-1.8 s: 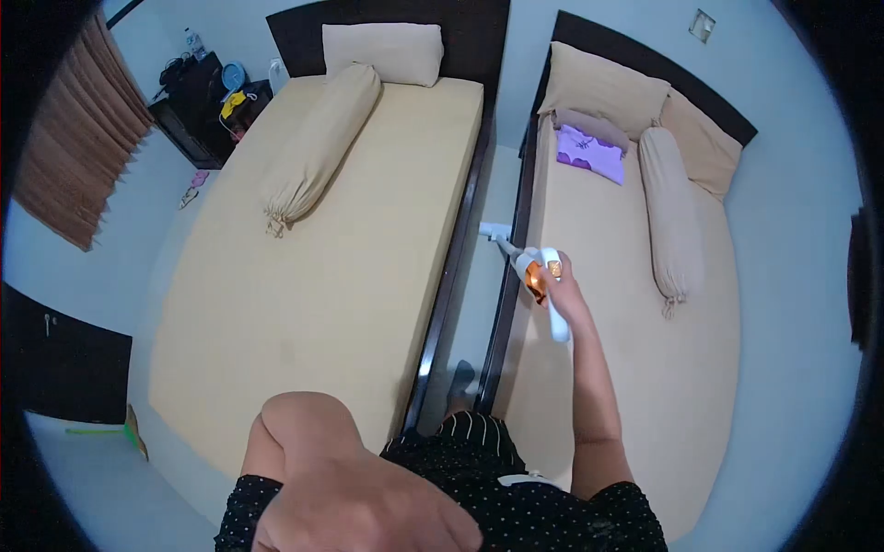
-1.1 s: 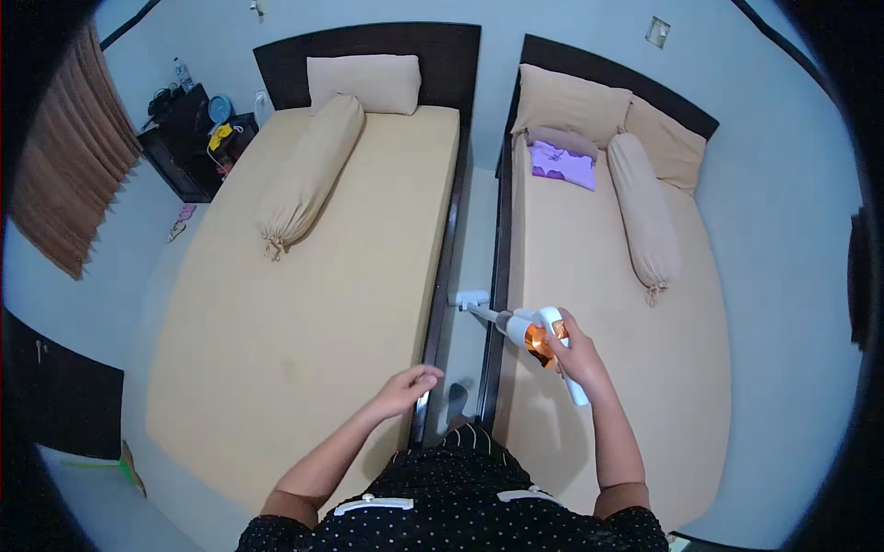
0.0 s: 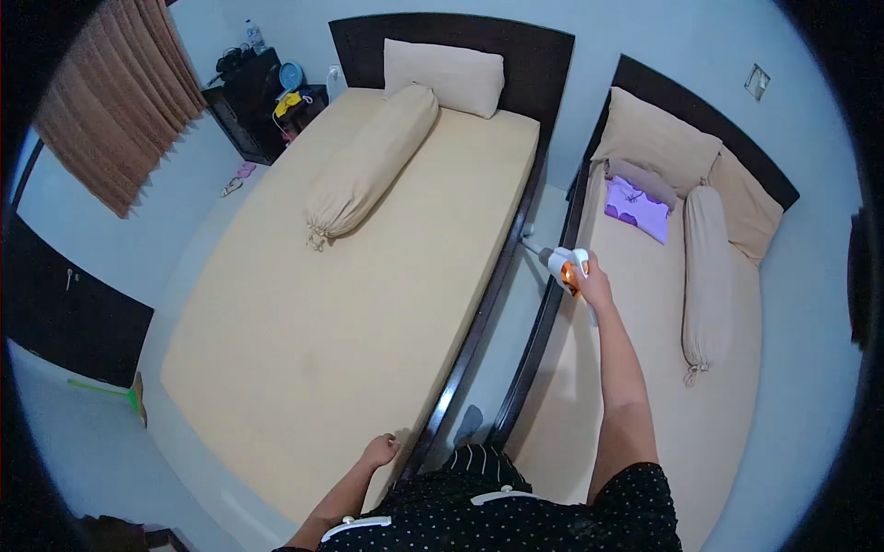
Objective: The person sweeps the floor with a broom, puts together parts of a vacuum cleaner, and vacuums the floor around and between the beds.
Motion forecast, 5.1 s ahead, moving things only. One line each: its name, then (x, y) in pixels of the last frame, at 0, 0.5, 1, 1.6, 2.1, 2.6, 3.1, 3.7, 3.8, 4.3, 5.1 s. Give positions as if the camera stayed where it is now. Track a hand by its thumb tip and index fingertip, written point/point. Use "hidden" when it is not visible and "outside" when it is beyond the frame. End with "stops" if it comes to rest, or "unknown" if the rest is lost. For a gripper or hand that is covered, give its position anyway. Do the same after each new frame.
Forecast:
white and orange stick vacuum cleaner: (565, 269) (548, 391) (517, 485) (548, 338) (556, 251) (549, 333) (526, 480) (550, 391) (556, 360) (555, 287) (492, 524)
left hand: (399, 443)/(392, 438) (361, 475)/(356, 468) (361, 492)/(358, 483) (368, 473)/(363, 468) (389, 457)/(384, 453) (360, 469)/(356, 461) (343, 501)/(341, 493) (362, 490)/(357, 482) (365, 487)/(359, 480) (385, 488)/(380, 484) (338, 530)/(336, 523)
right hand: (574, 265)/(588, 254) (571, 394)/(588, 369) (545, 495)/(566, 467) (576, 333)/(588, 308) (573, 243)/(583, 225) (569, 321)/(584, 299) (556, 480)/(578, 455) (578, 387)/(591, 362) (582, 353)/(593, 328) (569, 282)/(582, 264) (516, 535)/(533, 512)

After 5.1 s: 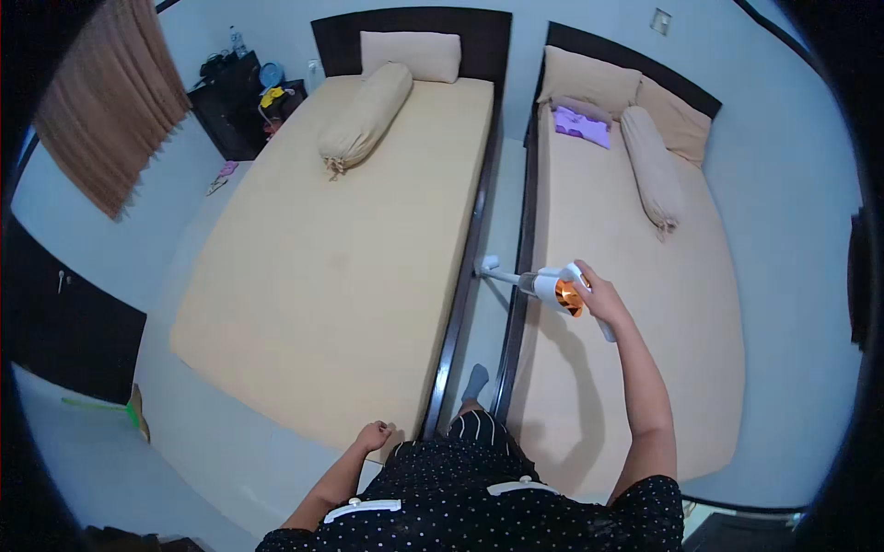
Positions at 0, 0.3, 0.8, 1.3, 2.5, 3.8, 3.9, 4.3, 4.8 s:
white and orange stick vacuum cleaner: (552, 288) (561, 336) (546, 267) (539, 216) (526, 449) (521, 278) (518, 298) (512, 415) (430, 450)
left hand: (391, 430)/(385, 428) (399, 431)/(395, 428) (404, 418)/(398, 417) (414, 405)/(409, 406) (379, 461)/(374, 457) (389, 446)/(385, 444) (382, 450)/(378, 447) (361, 465)/(355, 460) (417, 461)/(434, 461)
right hand: (577, 284)/(579, 262) (592, 336)/(594, 311) (569, 272)/(570, 250) (557, 215)/(559, 198) (554, 461)/(564, 432) (536, 272)/(542, 253) (535, 294)/(543, 273) (532, 422)/(548, 393) (410, 473)/(436, 438)

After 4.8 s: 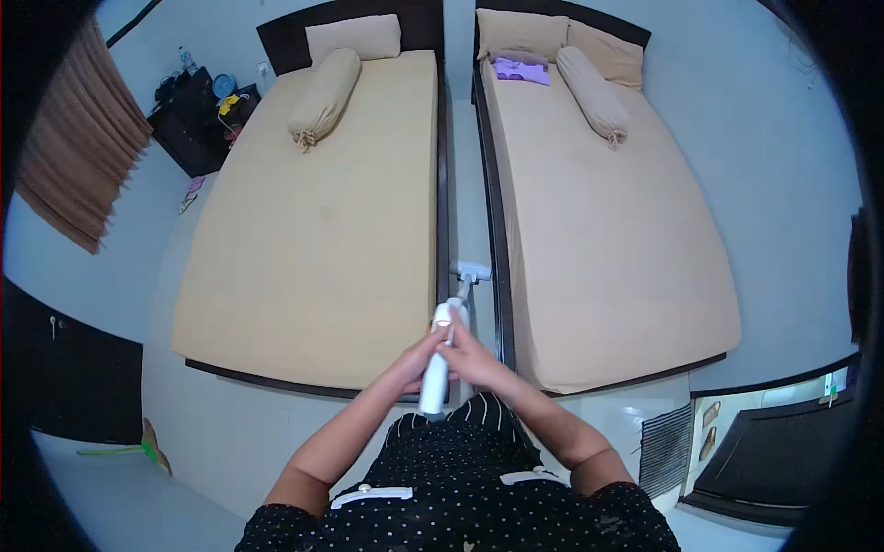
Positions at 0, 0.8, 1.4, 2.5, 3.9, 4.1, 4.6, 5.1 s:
white and orange stick vacuum cleaner: (450, 319) (466, 254) (483, 176) (447, 360) (466, 493) (477, 480) (491, 373) (496, 354)
left hand: (441, 329)/(457, 335) (455, 266)/(454, 275) (468, 168)/(475, 185) (420, 370)/(425, 382) (449, 515)/(451, 515) (461, 505)/(461, 504) (483, 394)/(483, 401) (497, 375)/(494, 378)
right hand: (437, 346)/(453, 308) (511, 298)/(506, 289) (538, 301)/(534, 294) (532, 373)/(529, 358) (524, 468)/(518, 452) (535, 466)/(528, 450) (555, 415)/(548, 402) (533, 381)/(525, 353)

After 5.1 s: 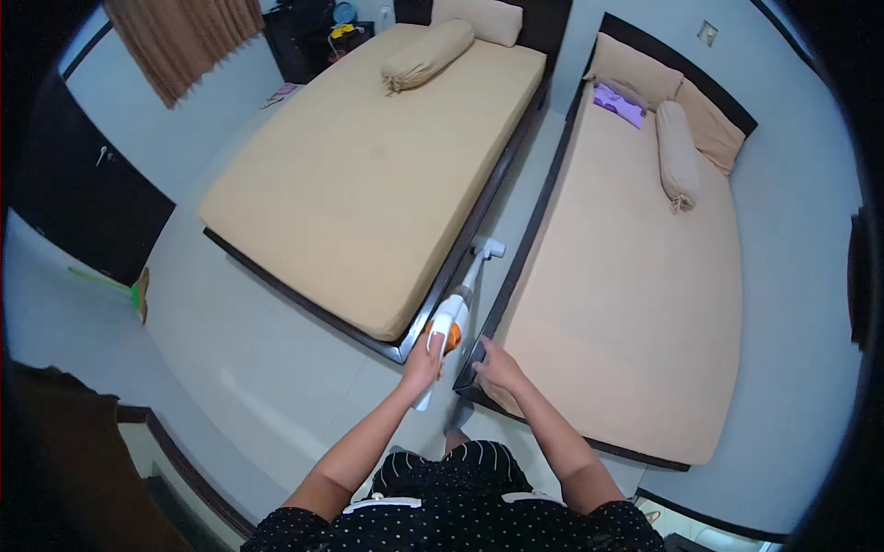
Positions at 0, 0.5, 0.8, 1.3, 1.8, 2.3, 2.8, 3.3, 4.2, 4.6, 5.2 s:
white and orange stick vacuum cleaner: (449, 317) (394, 417) (382, 446) (438, 385) (453, 375) (427, 468) (394, 523) (396, 437) (337, 444) (318, 454) (389, 370)
left hand: (438, 335)/(438, 340) (374, 446)/(380, 452) (360, 478)/(367, 483) (429, 415)/(433, 421) (450, 407)/(453, 411) (421, 507)/(425, 509) outside (375, 473)/(385, 476) (301, 470)/(308, 474) (281, 479)/(287, 482) (356, 388)/(358, 396)
right hand: (475, 368)/(483, 339) (415, 423)/(411, 383) (404, 446)/(394, 411) (453, 387)/(439, 353) (468, 378)/(452, 342) (445, 460)/(428, 430) (417, 508)/(396, 483) (422, 427)/(401, 401) (366, 442)/(359, 414) (349, 449)/(342, 424) (413, 377)/(411, 345)

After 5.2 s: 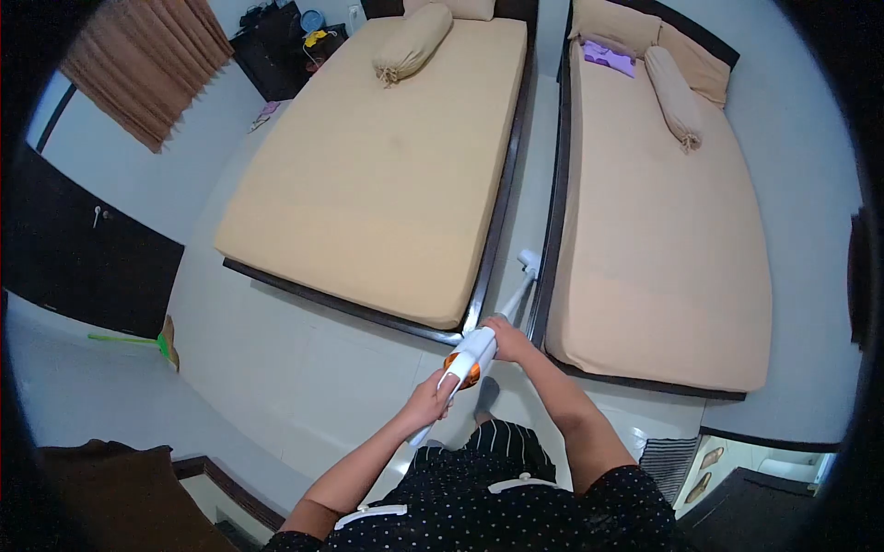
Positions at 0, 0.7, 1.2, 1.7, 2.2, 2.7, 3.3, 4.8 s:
white and orange stick vacuum cleaner: (472, 353) (426, 378) (387, 406) (364, 408) (322, 386) (295, 393) (430, 437) (603, 449)
left hand: (454, 378)/(454, 386) (398, 399)/(402, 401) (349, 429)/(353, 432) (324, 432)/(326, 436) (276, 395)/(281, 399) (246, 392)/(254, 395) (398, 456)/(398, 452) (594, 448)/(579, 452)
right hand: (490, 356)/(482, 325) (446, 381)/(451, 352) (411, 407)/(416, 378) (390, 409)/(395, 385) (351, 395)/(361, 368) (323, 405)/(338, 382) (441, 436)/(460, 416) (541, 483)/(566, 477)

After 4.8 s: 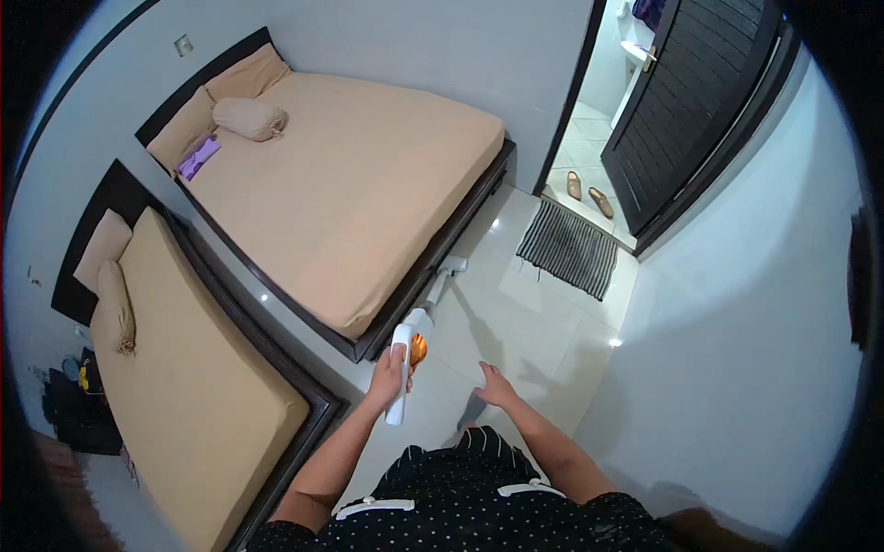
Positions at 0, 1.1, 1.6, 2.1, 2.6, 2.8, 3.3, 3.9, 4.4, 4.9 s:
white and orange stick vacuum cleaner: (413, 334) (406, 266) (464, 210) (500, 184) (517, 157) (518, 155) (526, 156) (498, 191) (452, 249) (494, 242)
left hand: (399, 346)/(408, 358) (403, 271)/(412, 281) (448, 213)/(453, 231) (494, 165)/(499, 183) (515, 134)/(521, 152) (517, 132)/(523, 150) (526, 138)/(530, 153) (496, 169)/(498, 188) (443, 231)/(446, 253) (494, 236)/(495, 250)
right hand: (475, 389)/(482, 361) (449, 176)/(469, 188) (476, 252)/(485, 235) (498, 216)/(502, 179) (518, 187)/(513, 158) (520, 186)/(515, 155) (527, 184)/(523, 156) (501, 223)/(500, 188) (461, 278)/(460, 237) (501, 266)/(491, 228)

